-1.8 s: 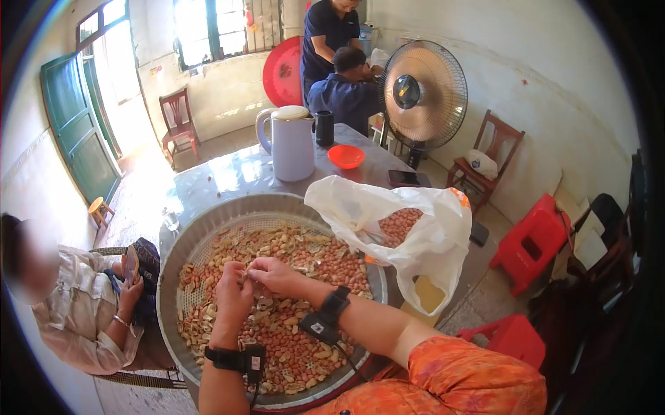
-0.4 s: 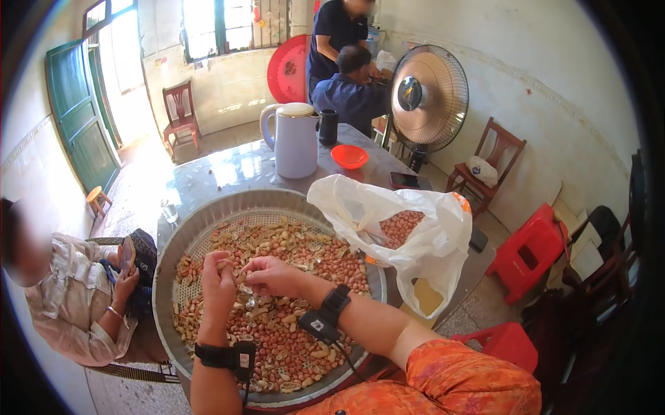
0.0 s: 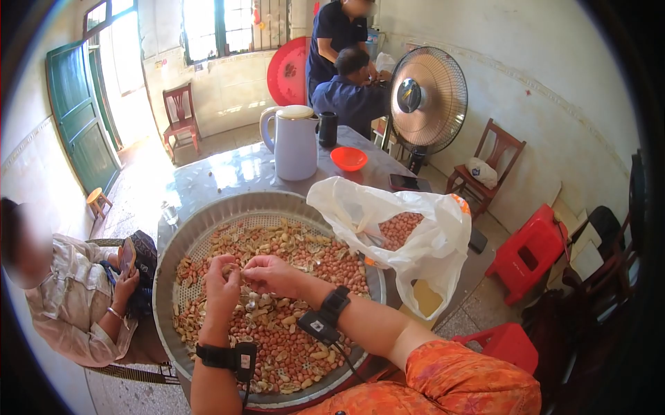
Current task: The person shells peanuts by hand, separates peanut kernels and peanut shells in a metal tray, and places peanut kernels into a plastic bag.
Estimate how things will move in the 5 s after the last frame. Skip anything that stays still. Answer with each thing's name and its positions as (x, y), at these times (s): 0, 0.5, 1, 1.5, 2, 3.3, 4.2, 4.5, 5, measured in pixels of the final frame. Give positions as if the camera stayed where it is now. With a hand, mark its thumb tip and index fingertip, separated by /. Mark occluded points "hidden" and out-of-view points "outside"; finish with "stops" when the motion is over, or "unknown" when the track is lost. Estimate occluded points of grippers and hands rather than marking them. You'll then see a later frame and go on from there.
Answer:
handful of peanut shells: hidden (256, 275) (260, 274) (260, 276) (259, 280) (256, 279) (261, 272) (269, 261) (256, 286)
left hand: (237, 268)/(234, 258) (237, 267)/(234, 260) (243, 265)/(237, 264) (238, 265)/(234, 262) (250, 268)/(242, 261) (230, 257)/(228, 259) (232, 272)/(227, 261) (259, 289)/(253, 279) (237, 270)/(232, 262)
right hand: (246, 269)/(246, 271) (255, 259)/(251, 261) (253, 258)/(249, 259) (253, 264)/(247, 261) (252, 255)/(243, 267) (250, 263)/(246, 265) (253, 251)/(250, 263) (262, 238)/(260, 247) (243, 265)/(241, 276)

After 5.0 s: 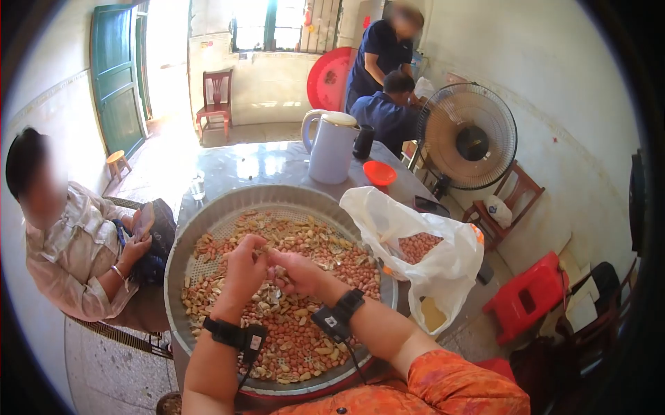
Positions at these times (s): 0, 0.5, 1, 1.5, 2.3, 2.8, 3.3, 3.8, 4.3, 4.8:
handful of peanut shells: (279, 273) (285, 257) (288, 260) (298, 252) hidden hidden (288, 259) (284, 274) (303, 251) (288, 264)
peanut pod: (262, 250) (262, 244) (251, 247) (259, 251) (271, 258) (275, 260) (270, 250) (273, 256) hidden hidden
left hand: (265, 253)/(262, 245) (258, 243)/(256, 242) (244, 235)/(248, 237) (240, 244)/(241, 234) (278, 262)/(282, 257) (276, 261)/(276, 257) (269, 248)/(265, 249) (278, 258)/(274, 257) (283, 283)/(279, 278) (264, 252)/(262, 250)
right hand: (271, 250)/(265, 261) (278, 244)/(269, 246) (284, 241)/(269, 238) (293, 231)/(288, 226) (272, 250)/(267, 244) (280, 250)/(271, 244) (289, 243)/(279, 238) (280, 242)/(270, 252) (299, 227)/(293, 234) (281, 242)/(275, 245)

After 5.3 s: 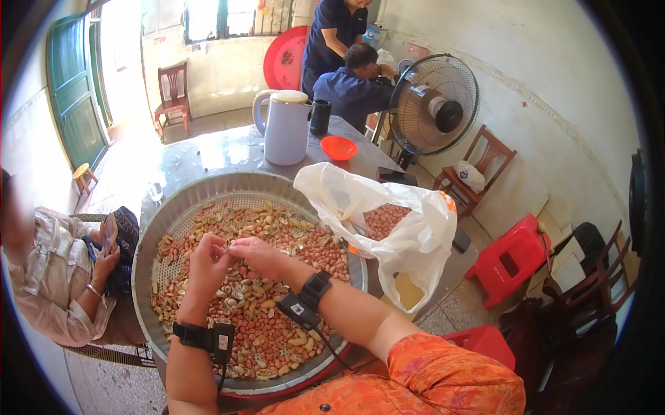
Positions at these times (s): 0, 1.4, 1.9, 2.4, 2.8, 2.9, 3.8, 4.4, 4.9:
handful of peanut shells: hidden (241, 263) (252, 246) (252, 253) (242, 261) (242, 264) (241, 258) (242, 262) (240, 266)
left hand: (230, 249)/(222, 245) (205, 248)/(212, 229) (238, 274)/(231, 262) (223, 249)/(218, 247) (222, 238)/(221, 243) (223, 241)/(223, 244) (226, 246)/(227, 248) (224, 248)/(223, 245) (222, 240)/(224, 232)
right hand: (229, 246)/(227, 254) (230, 236)/(227, 248) (244, 224)/(238, 226) (243, 222)/(237, 233) (230, 236)/(225, 247) (228, 240)/(225, 250) (234, 243)/(229, 242) (231, 244)/(227, 242) (229, 232)/(220, 247)

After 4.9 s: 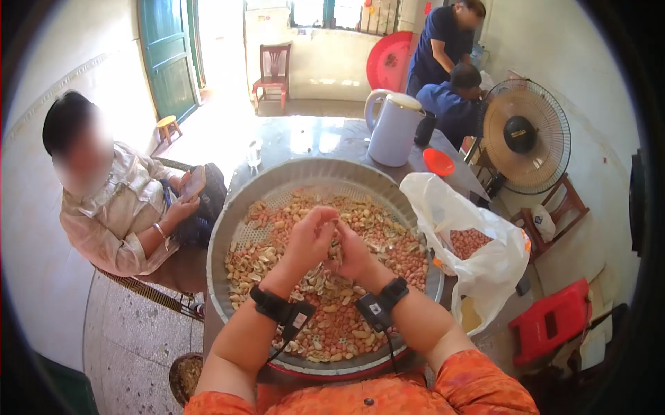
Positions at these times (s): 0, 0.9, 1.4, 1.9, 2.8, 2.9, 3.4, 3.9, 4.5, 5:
handful of peanut shells: (336, 249) (363, 221) (358, 226) (342, 240) (373, 215) (372, 216) (363, 222) (344, 238) (335, 249) (339, 241)
peanut pod: hidden hidden hidden hidden hidden hidden hidden (314, 216) (325, 224) (322, 218)
left hand: (329, 219)/(332, 213) (332, 266)/(327, 257) (304, 225)/(304, 227) (313, 222)/(310, 223) (306, 235)/(308, 232) (297, 227)/(298, 223) (323, 248)/(328, 242) (312, 217)/(311, 213) (322, 221)/(323, 212) (315, 209)/(317, 207)
right hand: (335, 214)/(321, 226) (361, 197)/(356, 204) (355, 204)/(349, 206) (335, 219)/(328, 219) (376, 197)/(367, 191) (374, 200)/(367, 191) (363, 205)/(355, 196) (341, 225)/(331, 215) (331, 223)/(321, 226) (339, 219)/(332, 217)

